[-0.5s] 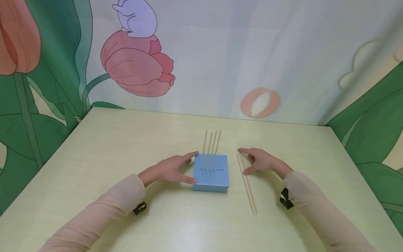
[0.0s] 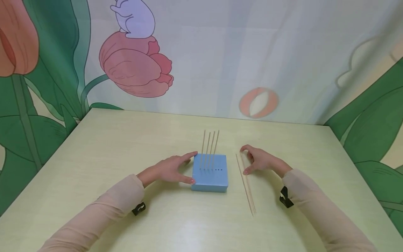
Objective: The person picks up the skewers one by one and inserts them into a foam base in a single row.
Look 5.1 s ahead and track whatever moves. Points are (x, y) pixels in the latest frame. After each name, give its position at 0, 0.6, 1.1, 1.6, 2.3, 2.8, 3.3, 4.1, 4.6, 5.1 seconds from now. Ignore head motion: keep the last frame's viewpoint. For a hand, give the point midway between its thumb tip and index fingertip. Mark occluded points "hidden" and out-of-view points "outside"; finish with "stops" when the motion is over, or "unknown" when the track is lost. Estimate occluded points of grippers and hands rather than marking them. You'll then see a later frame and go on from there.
wooden skewer: (248, 182) (249, 182) (249, 182) (251, 183) (252, 173) (249, 157) (238, 145) (226, 143) (223, 145) (221, 150)
right hand: (239, 159) (238, 158) (240, 160) (243, 155) (244, 146) (243, 139) (236, 134) (225, 134) (222, 136) (219, 143)

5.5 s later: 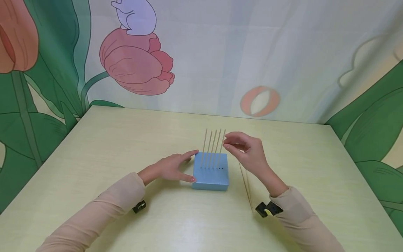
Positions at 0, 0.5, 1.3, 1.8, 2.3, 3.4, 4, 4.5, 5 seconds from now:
wooden skewer: (247, 183) (247, 183) (247, 183) (247, 183) (249, 181) (250, 159) (249, 136) (238, 139) (229, 141)
right hand: (223, 142) (233, 148) (241, 159) (240, 161) (241, 158) (245, 140) (240, 137) (233, 137) (225, 141)

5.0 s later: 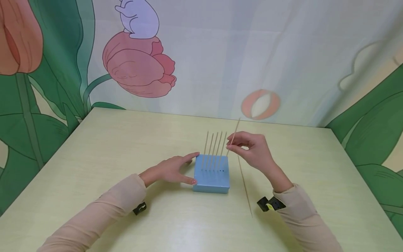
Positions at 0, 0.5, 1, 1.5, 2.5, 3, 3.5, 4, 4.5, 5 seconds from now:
wooden skewer: (230, 143) (227, 148) (225, 151) stops
wooden skewer: (245, 185) (245, 185) (245, 185) (245, 185) (245, 185) (245, 185) (249, 187) (253, 183) (254, 162) (254, 147)
right hand: (226, 144) (222, 150) (221, 154) (230, 152) (235, 165) (236, 164) (239, 164) (245, 157) (250, 141) (252, 131)

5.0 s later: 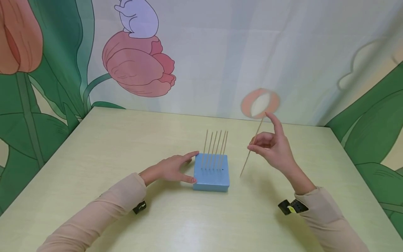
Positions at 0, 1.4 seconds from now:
wooden skewer: (253, 146) (232, 146)
right hand: (251, 130) (226, 147)

